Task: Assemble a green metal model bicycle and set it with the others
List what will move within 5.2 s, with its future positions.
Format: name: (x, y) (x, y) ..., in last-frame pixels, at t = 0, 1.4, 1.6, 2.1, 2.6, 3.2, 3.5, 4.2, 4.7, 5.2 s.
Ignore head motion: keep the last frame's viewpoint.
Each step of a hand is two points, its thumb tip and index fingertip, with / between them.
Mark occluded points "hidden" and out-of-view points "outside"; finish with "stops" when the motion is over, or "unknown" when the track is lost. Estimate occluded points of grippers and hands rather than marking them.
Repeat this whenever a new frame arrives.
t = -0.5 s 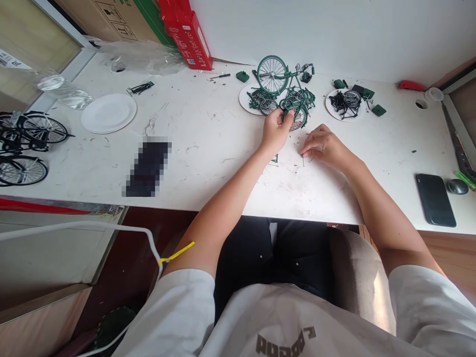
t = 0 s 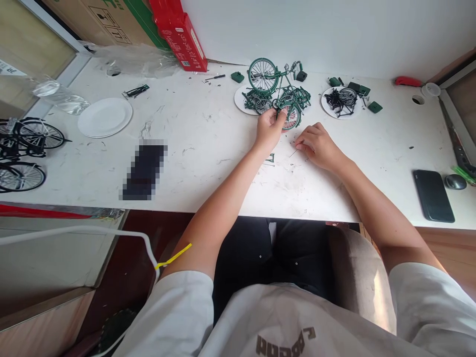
green metal model bicycle: (277, 92) (280, 93) (280, 95) (279, 93) (276, 90) (271, 85) (274, 88) (266, 80) (271, 88) (276, 91)
left hand: (288, 104)/(281, 119) (290, 104)/(281, 120) (289, 105)/(282, 119) (289, 105)/(283, 118) (286, 101)/(280, 115) (283, 98)/(270, 118) (285, 103)/(269, 122) (281, 102)/(269, 118) (279, 109)/(275, 118) (282, 113)/(278, 117)

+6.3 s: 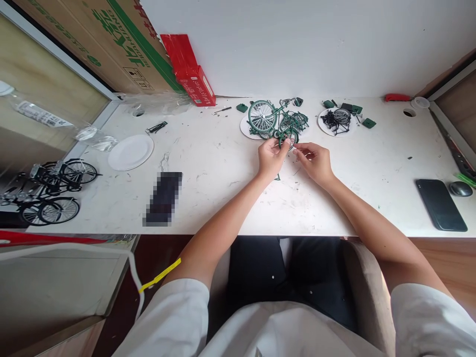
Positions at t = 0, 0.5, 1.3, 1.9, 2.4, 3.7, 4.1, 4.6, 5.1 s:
green metal model bicycle: (274, 123) (275, 123) (279, 125) (282, 126) (284, 127) (284, 124) (280, 122) (277, 121) (277, 120)
left hand: (292, 137)/(288, 144) (293, 139)/(287, 146) (295, 142)/(289, 146) (297, 143)/(292, 147) (298, 145)/(292, 148) (300, 149)/(292, 147) (294, 144)/(288, 146) (290, 141)/(285, 144) (290, 142)/(284, 146)
right hand: (293, 150)/(293, 148) (297, 153)/(296, 152) (298, 144)/(300, 148) (297, 146)/(300, 148) (296, 147)/(300, 152) (297, 146)/(300, 150) (294, 152)/(297, 155) (296, 185)/(297, 185) (292, 180)/(291, 182)

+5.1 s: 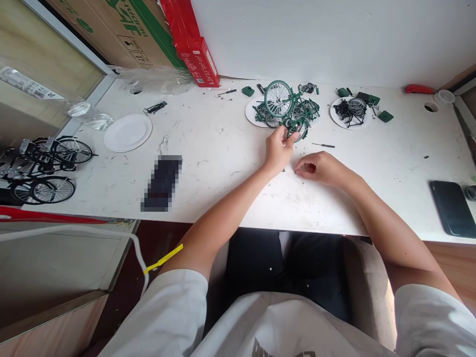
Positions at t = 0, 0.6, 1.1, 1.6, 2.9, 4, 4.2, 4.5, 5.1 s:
green metal model bicycle: (288, 106) (289, 106) (290, 107) (292, 107) (293, 107) (301, 113) stops
left hand: (300, 131)/(292, 137) (299, 132)/(290, 139) (299, 134)/(292, 137) (302, 133)/(296, 135) (302, 135)/(298, 136) (308, 139)/(300, 145) stops
right hand: (299, 173)/(297, 175) (298, 176)/(295, 176) (298, 176)/(294, 177) (296, 168)/(295, 169) (308, 139)/(309, 140) (310, 139)/(310, 141) stops

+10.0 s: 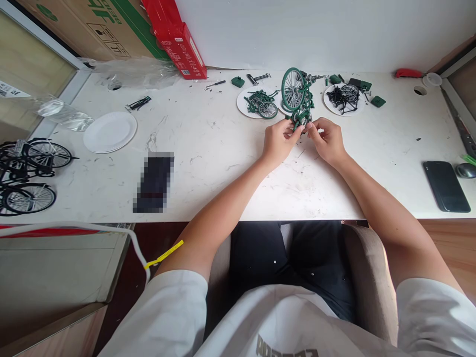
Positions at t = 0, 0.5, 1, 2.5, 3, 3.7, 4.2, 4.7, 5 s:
right hand: (308, 124)/(307, 135) (307, 125)/(307, 135) (300, 132)/(305, 133) (301, 131)/(306, 128) (303, 129)/(307, 132) (300, 131)/(304, 129) (310, 124)/(306, 135) (301, 130)/(305, 131) (308, 125)/(307, 134)

